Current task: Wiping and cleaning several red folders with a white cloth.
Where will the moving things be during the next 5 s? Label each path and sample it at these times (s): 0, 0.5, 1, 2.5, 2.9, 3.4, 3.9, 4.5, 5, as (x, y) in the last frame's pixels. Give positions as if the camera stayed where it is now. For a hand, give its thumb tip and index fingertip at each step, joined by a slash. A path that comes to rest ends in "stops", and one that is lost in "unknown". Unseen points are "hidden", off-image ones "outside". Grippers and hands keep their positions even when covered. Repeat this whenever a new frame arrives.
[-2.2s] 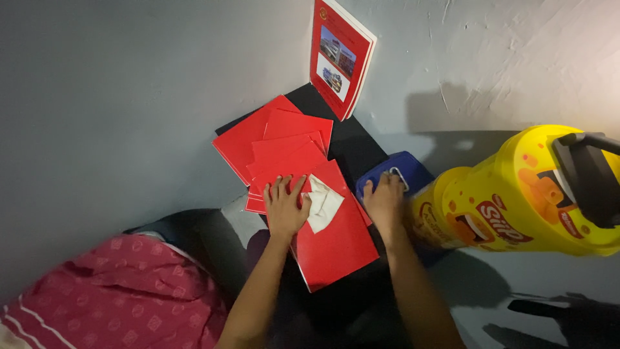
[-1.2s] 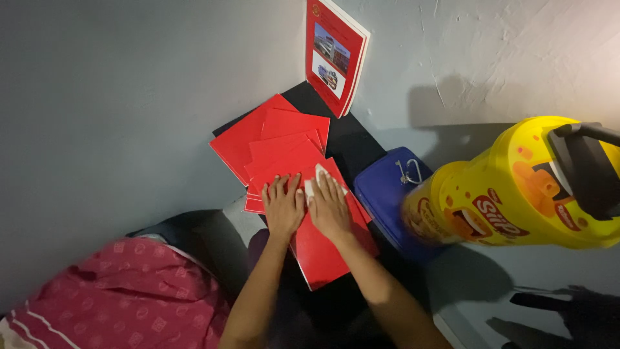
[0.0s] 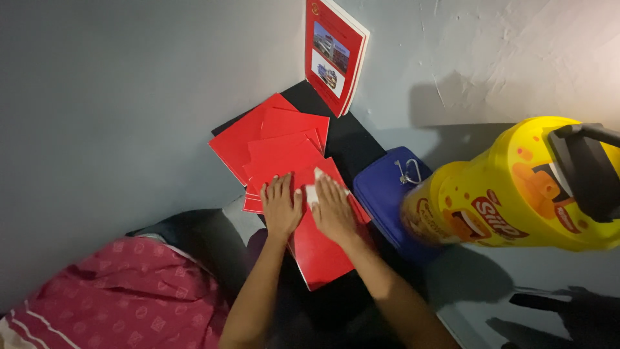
white cloth: (322, 191) (313, 200) (313, 193) (318, 202) (309, 203) (328, 193) (331, 240) (307, 186) (310, 196)
left hand: (299, 190)/(288, 173) (299, 189)/(290, 174) (299, 191)/(289, 174) (298, 193)/(288, 175) (295, 192)/(287, 175) (295, 191)/(287, 175) (295, 193)/(287, 175) (293, 194)/(289, 174) (291, 191)/(276, 180)
right hand: (313, 203)/(320, 177) (307, 217)/(307, 192) (300, 209)/(302, 185) (314, 215)/(319, 190) (301, 218)/(305, 193) (320, 202)/(331, 177) (324, 253)/(332, 226) (294, 198)/(302, 174) (304, 208)/(311, 182)

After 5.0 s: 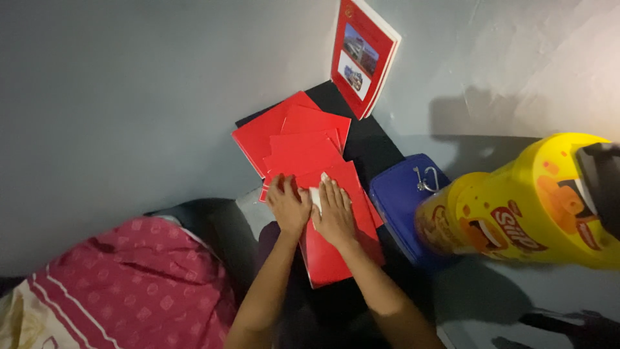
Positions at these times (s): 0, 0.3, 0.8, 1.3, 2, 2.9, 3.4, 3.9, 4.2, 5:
white cloth: (322, 195) (333, 216) (349, 247) (391, 247) (404, 250) (393, 268) (388, 261) (397, 262) (415, 252) (396, 255)
red booklet with cover photo: (331, 224) (331, 226) (332, 225) (359, 239) (370, 263) (374, 268) (370, 267) (370, 269) (374, 267) (371, 262)
left hand: (303, 189)/(289, 176) (302, 183)/(287, 175) (314, 177)/(300, 175) (335, 245)/(327, 246) (332, 281)/(332, 274) (334, 288)/(336, 278) (327, 286)/(329, 279) (325, 286)/(331, 275) (334, 294)/(336, 277) (345, 282)/(344, 268)
right hand: (315, 206)/(324, 181) (325, 228)/(335, 202) (343, 256)/(354, 231) (394, 246)/(397, 236) (389, 259)/(379, 249) (356, 296)/(349, 267) (343, 292)/(336, 265) (347, 285)/(340, 265) (405, 317)/(405, 249) (369, 262)/(360, 250)

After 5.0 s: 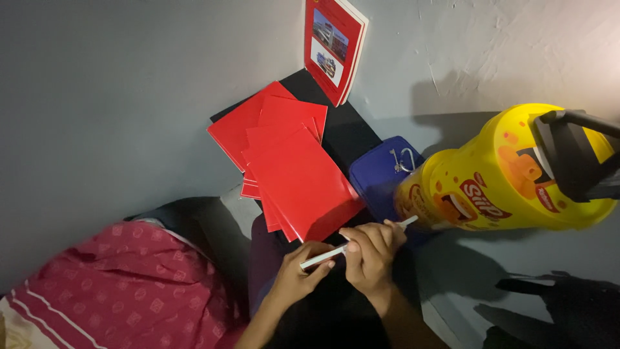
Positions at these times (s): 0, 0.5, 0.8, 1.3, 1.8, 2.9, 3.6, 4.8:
white cloth: (376, 232) (367, 243) (373, 231) (373, 239) (376, 235) (353, 240) (328, 208) hidden
red booklet with cover photo: (356, 244) (370, 242) (369, 244) (372, 243) (368, 240) (315, 239) (361, 248) (330, 210)
left hand: (332, 264)/(330, 250) (343, 273)/(347, 256) (324, 270)/(342, 245) (331, 269)/(341, 251) (327, 270)/(336, 251) (291, 260)/(290, 251) (351, 271)/(355, 234) (283, 195)/(289, 178)
right hand: (351, 240)/(343, 230) (317, 276)/(315, 259) (361, 246)/(353, 230) (340, 266)/(333, 243) (333, 265)/(326, 240) (375, 220)/(365, 204) (349, 209)/(346, 200) (381, 198)/(362, 193)

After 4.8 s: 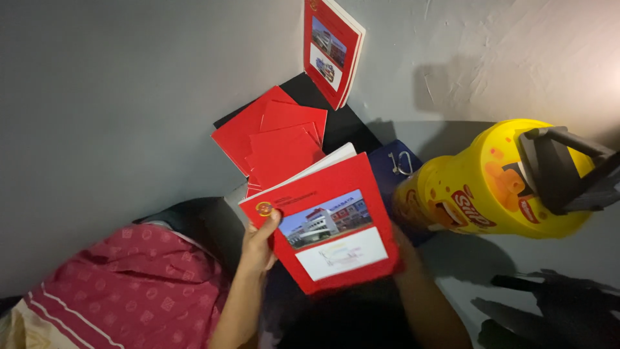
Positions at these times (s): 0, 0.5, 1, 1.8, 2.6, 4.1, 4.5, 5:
white cloth: hidden (365, 234) (375, 230) (379, 221) (359, 215) (310, 228) (314, 210) (322, 201)
red booklet with cover photo: (324, 225) (331, 227) (337, 229) (331, 241) (316, 278) (303, 221) stops
left hand: (276, 213)/(282, 195) (302, 233)/(302, 228) (314, 231)/(315, 220) (306, 234)/(305, 228) (307, 243)/(305, 239) (304, 186)/(288, 166) stops
right hand: (375, 211)/(356, 206) (377, 204)/(361, 199) (399, 201)/(375, 197) (381, 219)/(388, 201) (352, 222)/(344, 208) (311, 240)/(305, 227) (306, 225)/(307, 201) (315, 216)/(317, 192)

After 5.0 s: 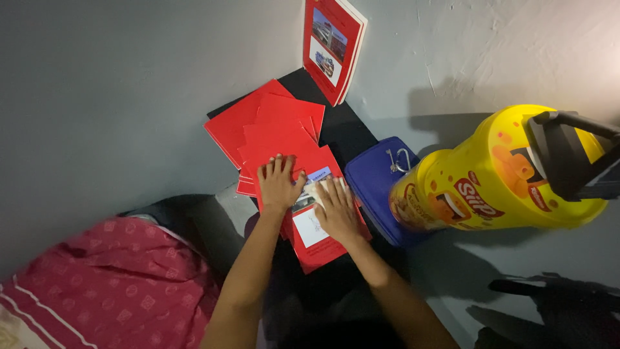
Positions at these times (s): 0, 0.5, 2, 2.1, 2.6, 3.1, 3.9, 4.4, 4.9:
white cloth: (323, 191) (312, 200) (316, 182) (314, 180) (311, 186) (300, 203) (298, 204) (300, 201) (319, 187)
left hand: (304, 174)/(290, 155) (302, 171)/(288, 154) (296, 158)/(285, 143) stops
right hand: (315, 207)/(318, 182) (305, 219)/(303, 195) (307, 197)/(315, 172) (305, 194)/(314, 169) (301, 201)/(306, 175) (293, 223)/(295, 195) (292, 224)/(293, 196) (294, 218)/(297, 191) (311, 201)/(319, 177)

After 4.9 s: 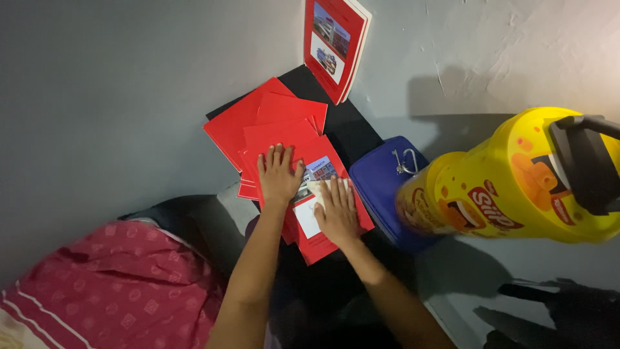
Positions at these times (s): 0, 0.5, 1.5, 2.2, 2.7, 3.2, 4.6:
white cloth: (325, 190) (321, 202) (320, 217) (331, 209) (330, 199) (323, 196) (347, 221)
right hand: (316, 205)/(324, 180) (314, 221)/(318, 194) (318, 233)/(321, 206) (325, 225)/(332, 200) (324, 215)/(331, 189) (315, 213)/(321, 187) (339, 228)/(349, 205)

